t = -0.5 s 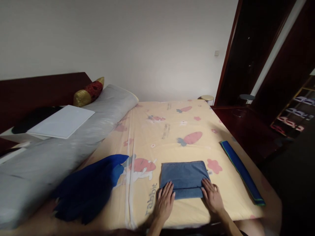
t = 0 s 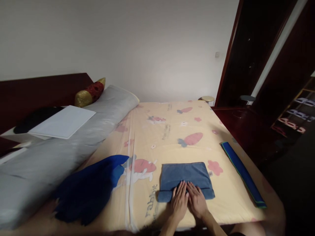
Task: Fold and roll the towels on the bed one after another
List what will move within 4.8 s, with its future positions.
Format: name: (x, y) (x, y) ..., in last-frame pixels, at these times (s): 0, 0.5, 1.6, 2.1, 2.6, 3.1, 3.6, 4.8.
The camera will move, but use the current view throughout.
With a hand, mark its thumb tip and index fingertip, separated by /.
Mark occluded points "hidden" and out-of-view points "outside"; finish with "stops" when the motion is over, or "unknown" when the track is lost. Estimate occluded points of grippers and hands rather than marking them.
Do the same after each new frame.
gray-blue towel: (186, 179) (185, 179) (185, 178) (186, 185) (186, 186) (187, 182) (186, 186) (185, 188)
left hand: (185, 195)/(187, 184) (177, 193)/(176, 182) (163, 195)/(169, 188) (177, 200)/(183, 190) (164, 197)/(167, 188) (185, 199)/(187, 187) (163, 201)/(165, 190) (178, 198)/(181, 187)
right hand: (189, 195)/(186, 185) (198, 188)/(197, 179) (208, 192)/(204, 188) (195, 201)/(187, 192) (209, 193)/(206, 185) (191, 198)/(188, 187) (213, 201)/(207, 188) (196, 194)/(193, 184)

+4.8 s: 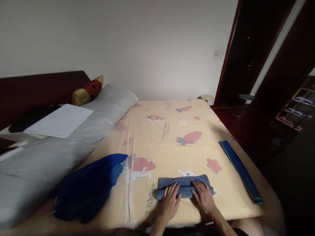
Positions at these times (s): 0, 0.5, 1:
left hand: (177, 196)/(180, 185) (166, 195)/(168, 187) (167, 198)/(170, 186)
right hand: (194, 192)/(192, 182) (205, 192)/(201, 183) (204, 196)/(198, 186)

